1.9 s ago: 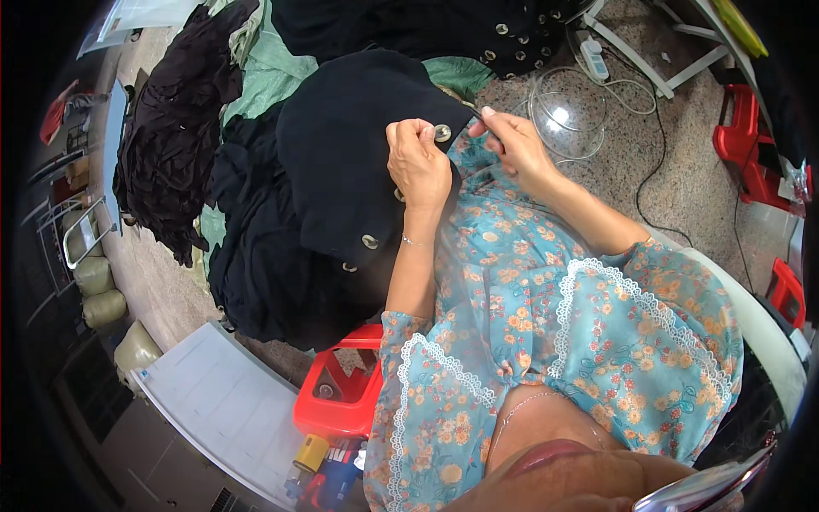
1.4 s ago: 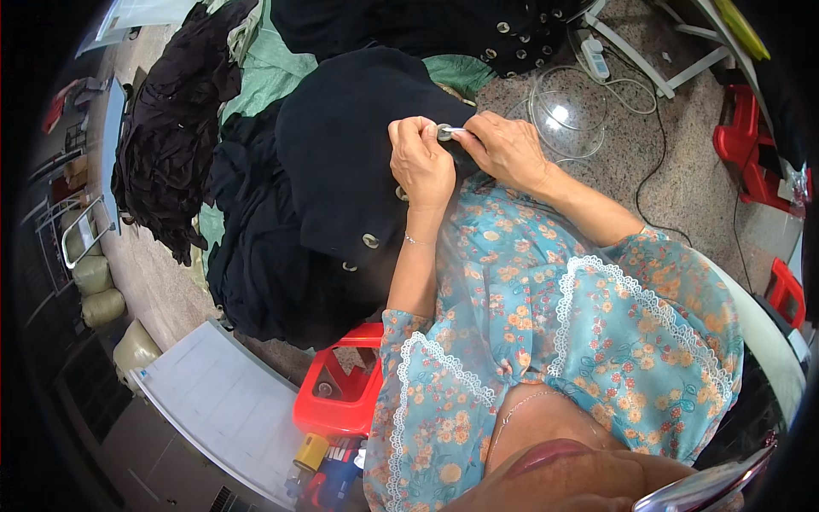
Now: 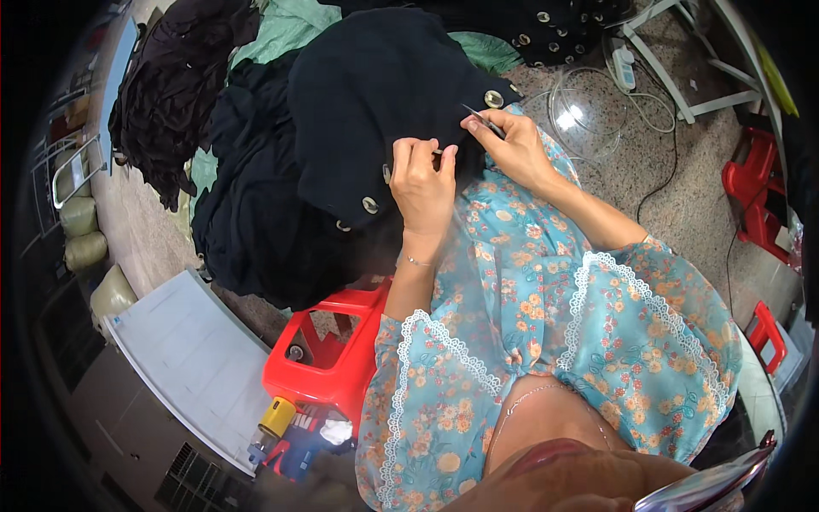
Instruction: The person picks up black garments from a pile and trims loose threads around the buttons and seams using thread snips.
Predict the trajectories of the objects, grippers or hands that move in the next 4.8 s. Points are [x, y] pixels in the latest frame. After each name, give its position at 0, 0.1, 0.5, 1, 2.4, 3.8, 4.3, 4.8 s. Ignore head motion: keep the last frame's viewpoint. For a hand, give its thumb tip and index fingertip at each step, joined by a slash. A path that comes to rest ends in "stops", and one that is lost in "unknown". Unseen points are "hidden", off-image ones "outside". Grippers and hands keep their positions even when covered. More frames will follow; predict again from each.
metal thread snips: [485, 122] [483, 121] [464, 122] [443, 161] [508, 111] [511, 105] [523, 107] [514, 96]
left hand: [448, 149]/[436, 141] [444, 151]/[433, 145] [429, 146]/[428, 147] [418, 148]/[420, 155] [475, 130]/[470, 115] [464, 120]/[464, 118] [477, 129]/[478, 128] [468, 110]/[468, 109]
right hand: [471, 122]/[469, 124] [469, 125]/[468, 125] [470, 128]/[463, 146] [446, 147]/[455, 181] [487, 114]/[494, 119] [489, 112]/[498, 126] [499, 119]/[518, 131] [490, 103]/[504, 120]

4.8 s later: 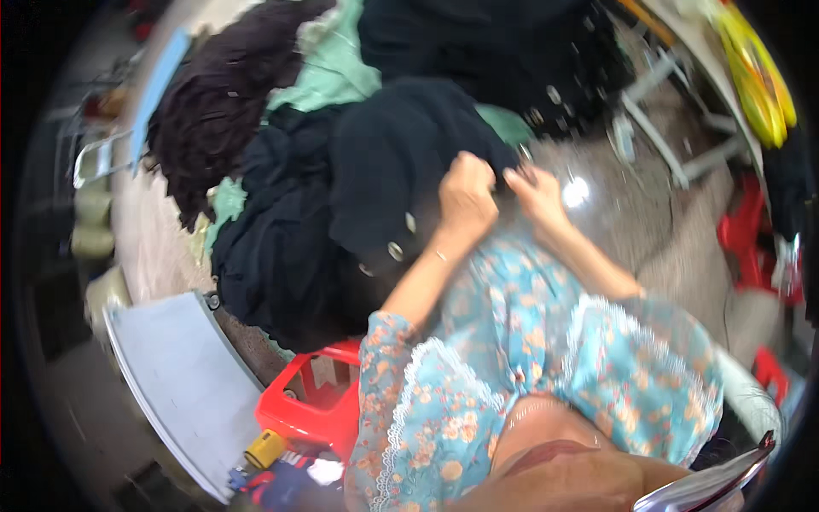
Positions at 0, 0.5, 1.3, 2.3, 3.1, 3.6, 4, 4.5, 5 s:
metal thread snips: [526, 169] [529, 175] [521, 178] [522, 175] [497, 192] [538, 182] [537, 180] [503, 199] [500, 194]
left hand: [487, 180]/[486, 179] [487, 178]/[486, 167] [494, 192]/[489, 184] [484, 177]/[482, 177] [482, 178]/[482, 183] [499, 180]/[492, 164] [510, 196]/[502, 179] [493, 200]/[489, 182] [493, 201]/[486, 183]
right hand: [505, 175]/[516, 190] [510, 177]/[516, 193] [504, 181]/[509, 196] [507, 177]/[508, 189] [506, 183]/[499, 211] [549, 170]/[526, 193] [542, 181]/[531, 188] [510, 208]/[520, 205] [504, 206]/[512, 196]

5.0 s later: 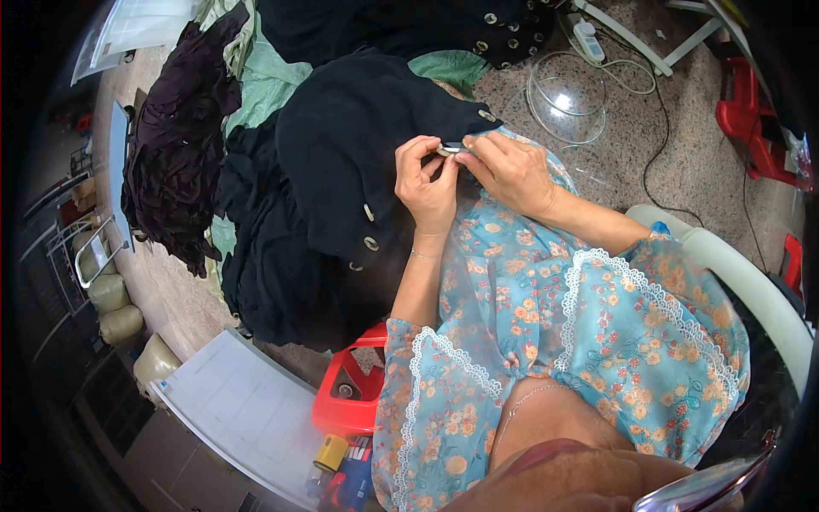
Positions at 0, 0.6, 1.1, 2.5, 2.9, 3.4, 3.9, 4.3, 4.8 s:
metal thread snips: [457, 147] [455, 149] [512, 106] [434, 169] [435, 169] [438, 177] [437, 190] [439, 195] [437, 198]
black buttoned cardigan: [351, 151] [350, 152] [349, 153] [355, 174] stops
left hand: [454, 155]/[438, 140] [454, 154]/[437, 141] [445, 157]/[416, 143] [442, 214]/[417, 199] [431, 222]/[417, 213] [439, 223]/[422, 218] [426, 229]/[422, 223] [415, 227]/[417, 226] [427, 224]/[406, 214]
right hand: [466, 158]/[472, 144] [461, 156]/[471, 149] [496, 101]/[496, 109] [424, 192]/[446, 196] [423, 189]/[443, 194] [428, 196]/[448, 200] [428, 205]/[445, 203] [428, 210]/[437, 205] [427, 208]/[432, 201]

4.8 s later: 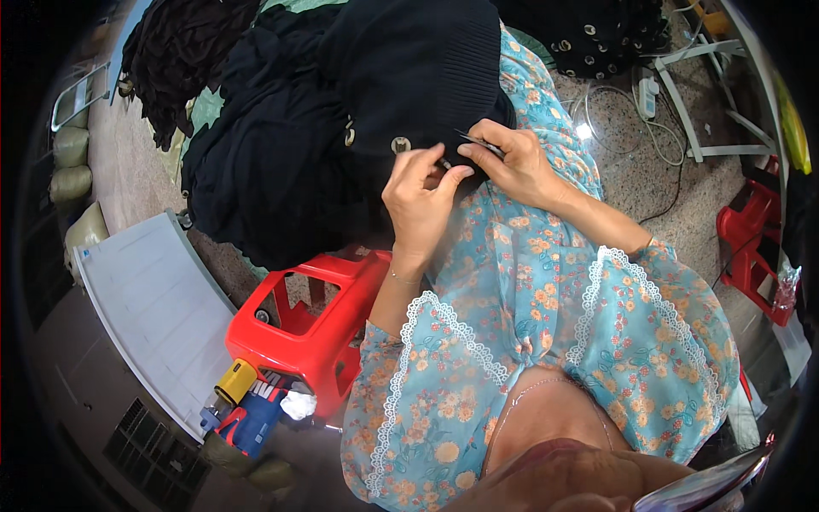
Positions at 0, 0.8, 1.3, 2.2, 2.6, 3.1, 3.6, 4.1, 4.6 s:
metal thread snips: [481, 143] [480, 142] [477, 153] [481, 138] [472, 140] [471, 136] [554, 92] [455, 112] [699, 48]
black buttoned cardigan: [409, 86] [411, 93] [412, 94] [418, 75] [410, 72] [419, 71] [418, 77] [407, 84] [455, 54]
left hand: [455, 164]/[439, 144] [448, 180]/[445, 168] [444, 173]/[445, 170] [458, 126]/[462, 127] [457, 127]/[457, 127] [447, 127]/[449, 127] [379, 157]/[385, 155] [343, 185]/[333, 184] [353, 165]/[347, 163]
right hand: [467, 148]/[474, 145] [461, 151]/[468, 148] [461, 156]/[468, 151] [496, 134]/[491, 175] [484, 133]/[484, 167] [478, 131]/[476, 167] [528, 92]/[528, 103] [485, 103]/[466, 90] [692, 35]/[698, 39]

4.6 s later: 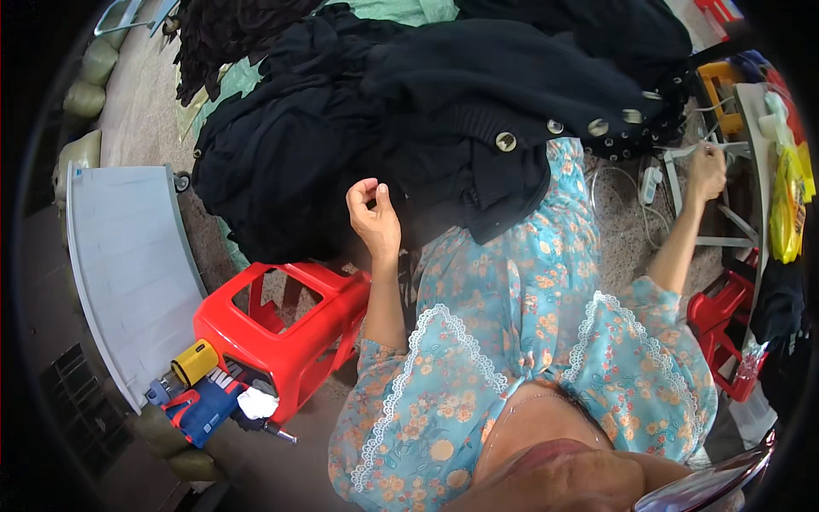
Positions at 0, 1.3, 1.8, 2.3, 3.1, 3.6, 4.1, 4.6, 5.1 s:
metal thread snips: [705, 148] hidden hidden hidden hidden hidden [421, 143] [530, 135] [599, 137]
black buttoned cardigan: [493, 109] [532, 13] outside hidden [568, 31] stops
left hand: [381, 183]/[375, 180] [436, 128]/[412, 110] outside unknown

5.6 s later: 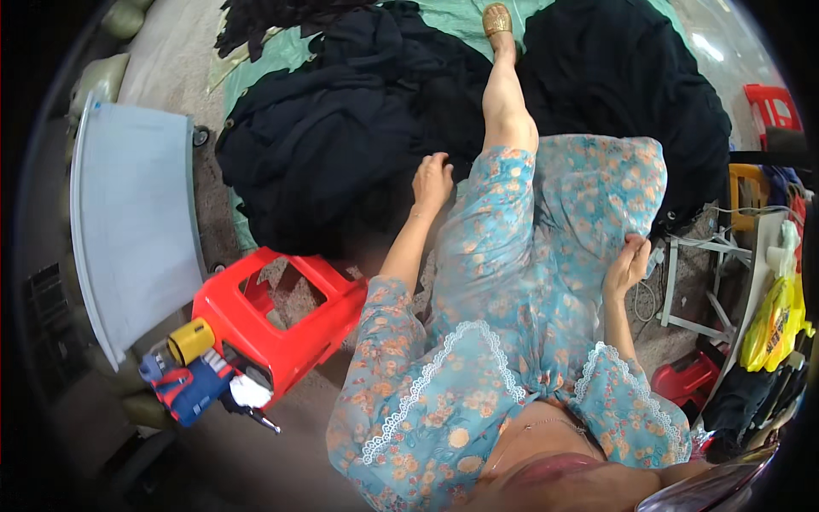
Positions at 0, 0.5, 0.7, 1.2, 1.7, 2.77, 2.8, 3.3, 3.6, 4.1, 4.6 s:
metal thread snips: hidden hidden hidden hidden hidden [488, 220] [486, 218] [478, 156] [531, 177] [662, 250] hidden
black buttoned cardigan: [358, 147] [358, 147] [389, 89] [541, 326] outside [595, 363] [591, 365] [558, 319] [650, 413] [646, 423] [566, 255]
left hand: [449, 166]/[445, 156] [488, 136]/[484, 127] [412, 120]/[415, 108] [457, 184]/[465, 160] [599, 376]/[613, 364] [493, 180]/[471, 162] [489, 177]/[467, 159] [428, 92]/[414, 35] [376, 137]/[342, 73] [416, 204]/[402, 175] [474, 231]/[482, 199]
right hand: [637, 237]/[627, 239] [627, 276]/[621, 280] [605, 260]/[598, 262] [553, 203]/[551, 189] [425, 255]/[416, 187] [477, 222]/[488, 209] [475, 222]/[486, 205] [459, 167]/[473, 142] [614, 126]/[631, 108] [672, 252]/[691, 244] [547, 232]/[545, 215]

